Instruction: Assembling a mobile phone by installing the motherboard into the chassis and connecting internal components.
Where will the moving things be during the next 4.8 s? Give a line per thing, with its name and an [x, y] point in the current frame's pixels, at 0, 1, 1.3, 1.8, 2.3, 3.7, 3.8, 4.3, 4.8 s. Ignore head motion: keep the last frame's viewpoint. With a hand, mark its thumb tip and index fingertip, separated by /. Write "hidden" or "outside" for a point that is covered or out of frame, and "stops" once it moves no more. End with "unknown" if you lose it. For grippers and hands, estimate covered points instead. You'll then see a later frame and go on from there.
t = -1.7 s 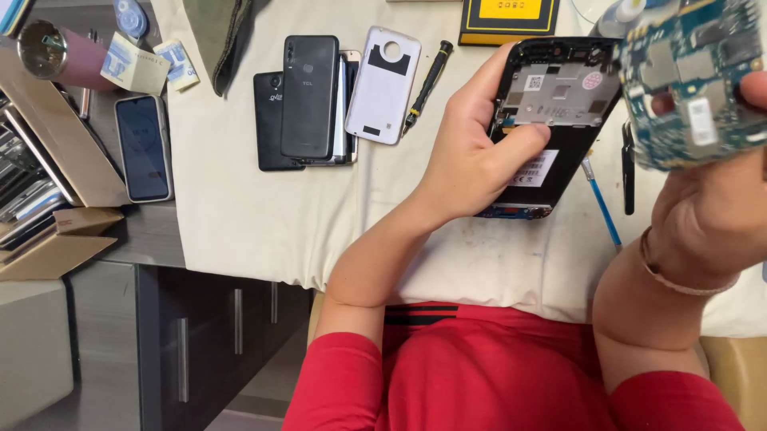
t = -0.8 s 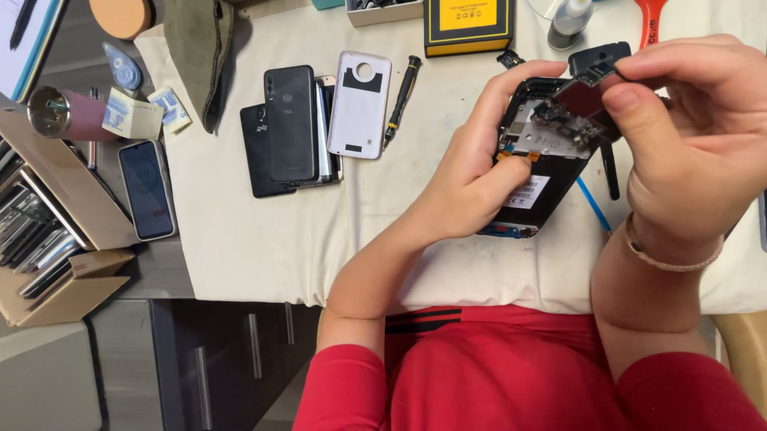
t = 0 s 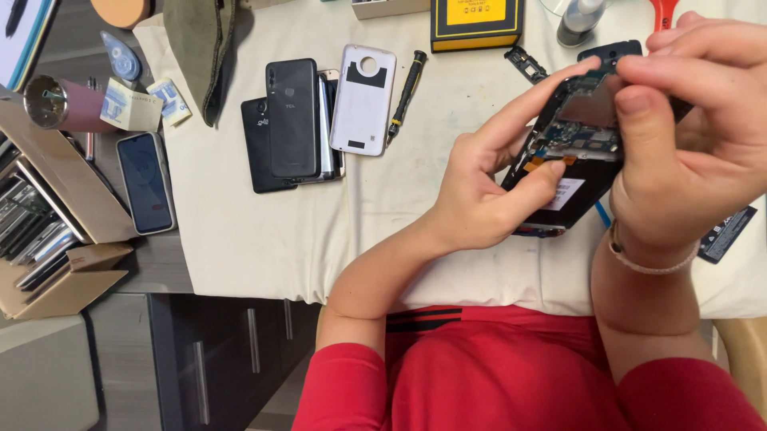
open black phone chassis: [566, 165] [549, 154] [542, 139] [543, 142] [543, 154] [544, 137] [548, 133] [548, 133] [540, 139]
phone motherboard: [590, 114] [568, 100] [669, 69] [675, 77] [588, 105] [691, 71] [706, 60] [677, 45] [647, 57]
left hand: [561, 162]/[571, 71] [527, 146]/[545, 45] [527, 142]/[549, 38] [516, 153]/[561, 47] [523, 154]/[565, 50] [520, 143]/[553, 44] [517, 142]/[551, 41] [531, 137]/[549, 41] [516, 163]/[556, 43]
right hand: [630, 78]/[629, 62] [552, 128]/[603, 48] [614, 96]/[675, 71] [691, 89]/[712, 71] [610, 91]/[649, 54] [735, 67]/[700, 43] [748, 71]/[712, 33] [705, 54]/[725, 13] [663, 66]/[690, 44]

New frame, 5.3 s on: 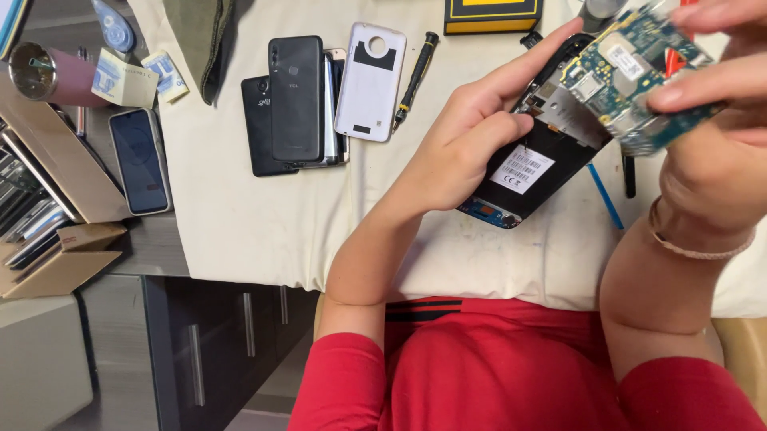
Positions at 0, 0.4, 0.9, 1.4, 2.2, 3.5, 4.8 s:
open black phone chassis: [545, 138] [537, 135] [552, 132] [559, 111] [606, 114] [632, 177] [636, 190]
phone motherboard: [638, 78] [631, 66] [666, 76] [593, 155] [583, 205] [593, 272] [589, 267]
left hand: [528, 125]/[575, 27] [533, 106]/[565, 19] [534, 112]/[568, 27] [504, 136]/[541, 31] [511, 200]/[554, 91] [519, 217]/[582, 169] [531, 218]/[588, 182]
right hand: [671, 67]/[669, 96] [659, 109]/[651, 84] [646, 101]/[710, 28] [616, 157]/[601, 186] [599, 202]/[586, 193] [579, 225]/[567, 224] [580, 208]/[564, 222]

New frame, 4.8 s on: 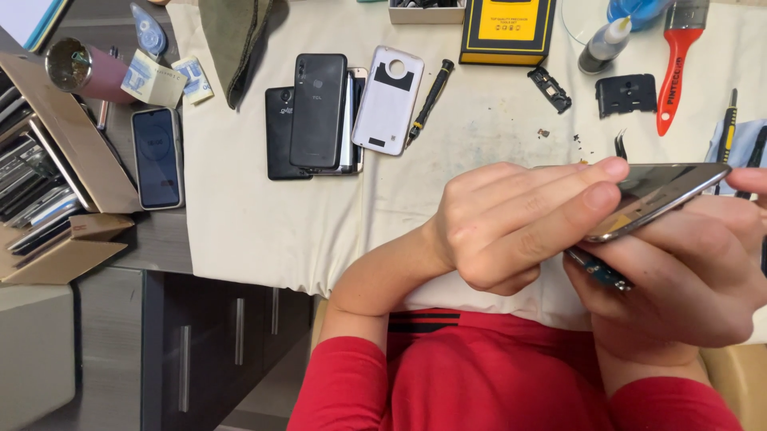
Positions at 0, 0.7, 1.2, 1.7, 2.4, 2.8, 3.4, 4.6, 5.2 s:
open black phone chassis: [647, 195] [643, 194] [641, 156] [613, 117] [564, 150] [549, 130] [496, 186] [492, 189] [484, 196]
phone motherboard: [599, 269] [593, 269] [597, 232] [565, 172] [600, 161] [675, 114] [565, 154] [567, 177] [519, 179]
left hand: [551, 219]/[605, 187] [552, 223]/[607, 187] [554, 212]/[605, 151] [541, 180]/[590, 96] [530, 169]/[597, 84] [520, 119]/[559, 62] [495, 178]/[509, 172] [490, 221]/[499, 170] [483, 221]/[500, 169]
right hand: [593, 216]/[577, 228] [579, 216]/[579, 237] [563, 191]/[592, 201] [600, 145]/[575, 167] [553, 142]/[594, 135] [642, 97]/[686, 72] [597, 185]/[550, 121] [624, 170]/[524, 163] [504, 204]/[527, 155]

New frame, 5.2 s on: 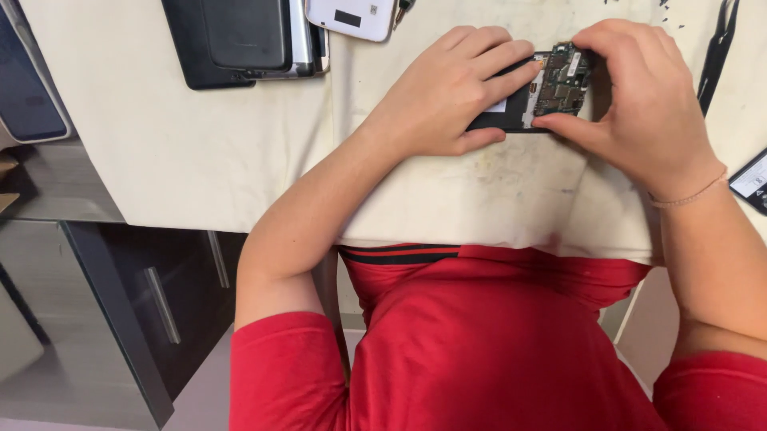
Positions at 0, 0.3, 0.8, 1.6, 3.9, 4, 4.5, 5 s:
open black phone chassis: [503, 105] [503, 104] [538, 41] [527, 118] stops
phone motherboard: [561, 81] [556, 89] [511, 103] [535, 35] [532, 51] [532, 53] [534, 56] [531, 63]
left hand: [499, 143]/[534, 65] [501, 143]/[530, 65] [461, 105]/[523, 57] [519, 41]/[533, 25] [508, 49]/[518, 44] [509, 51]/[515, 48] [510, 60]/[519, 56] [508, 68]/[505, 71]
right hand: [533, 121]/[581, 40] [531, 130]/[565, 50] [524, 141]/[542, 85] [547, 79]/[553, 75] [545, 65]/[559, 64] [545, 64]/[559, 64] [548, 72]/[559, 76] [545, 75]/[557, 76]

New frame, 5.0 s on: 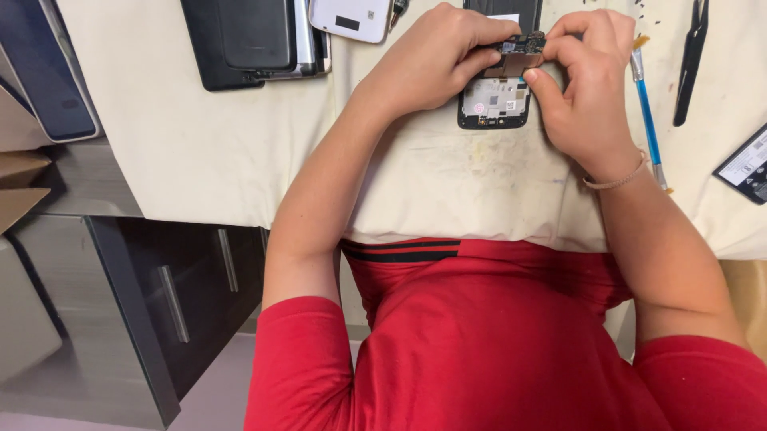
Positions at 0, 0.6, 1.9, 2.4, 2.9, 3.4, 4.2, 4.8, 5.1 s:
left hand: [495, 59]/[491, 61] [491, 59]/[493, 55] [491, 64]/[492, 63] [490, 65]/[483, 68] [514, 76]/[512, 62] [514, 66]/[522, 53] [517, 72]/[526, 67] [516, 73]/[521, 58] [515, 72]/[520, 60]

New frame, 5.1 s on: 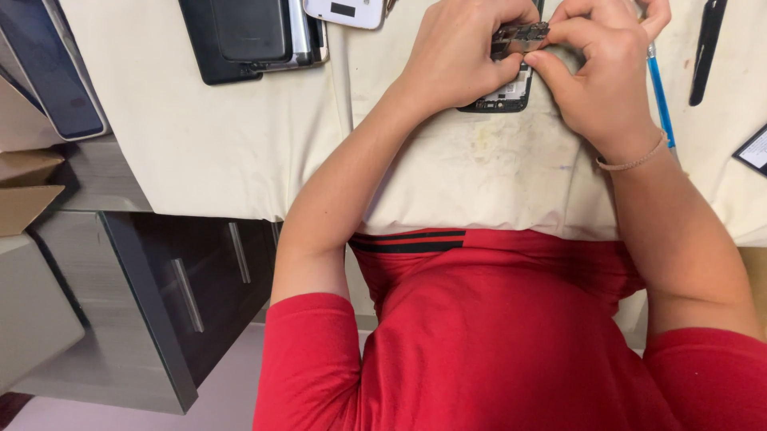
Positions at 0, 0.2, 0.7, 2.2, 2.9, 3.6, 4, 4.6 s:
left hand: [516, 54]/[521, 41] [519, 57]/[526, 37] [516, 54]/[522, 40] [521, 57]/[526, 39] [534, 51]/[536, 39] [539, 49]/[543, 32] [541, 49]/[542, 32] [535, 49]/[542, 33]
right hand: [528, 49]/[541, 47] [530, 51]/[542, 45] [531, 47]/[539, 46] [535, 46]/[544, 52] [547, 41]/[554, 43] stops

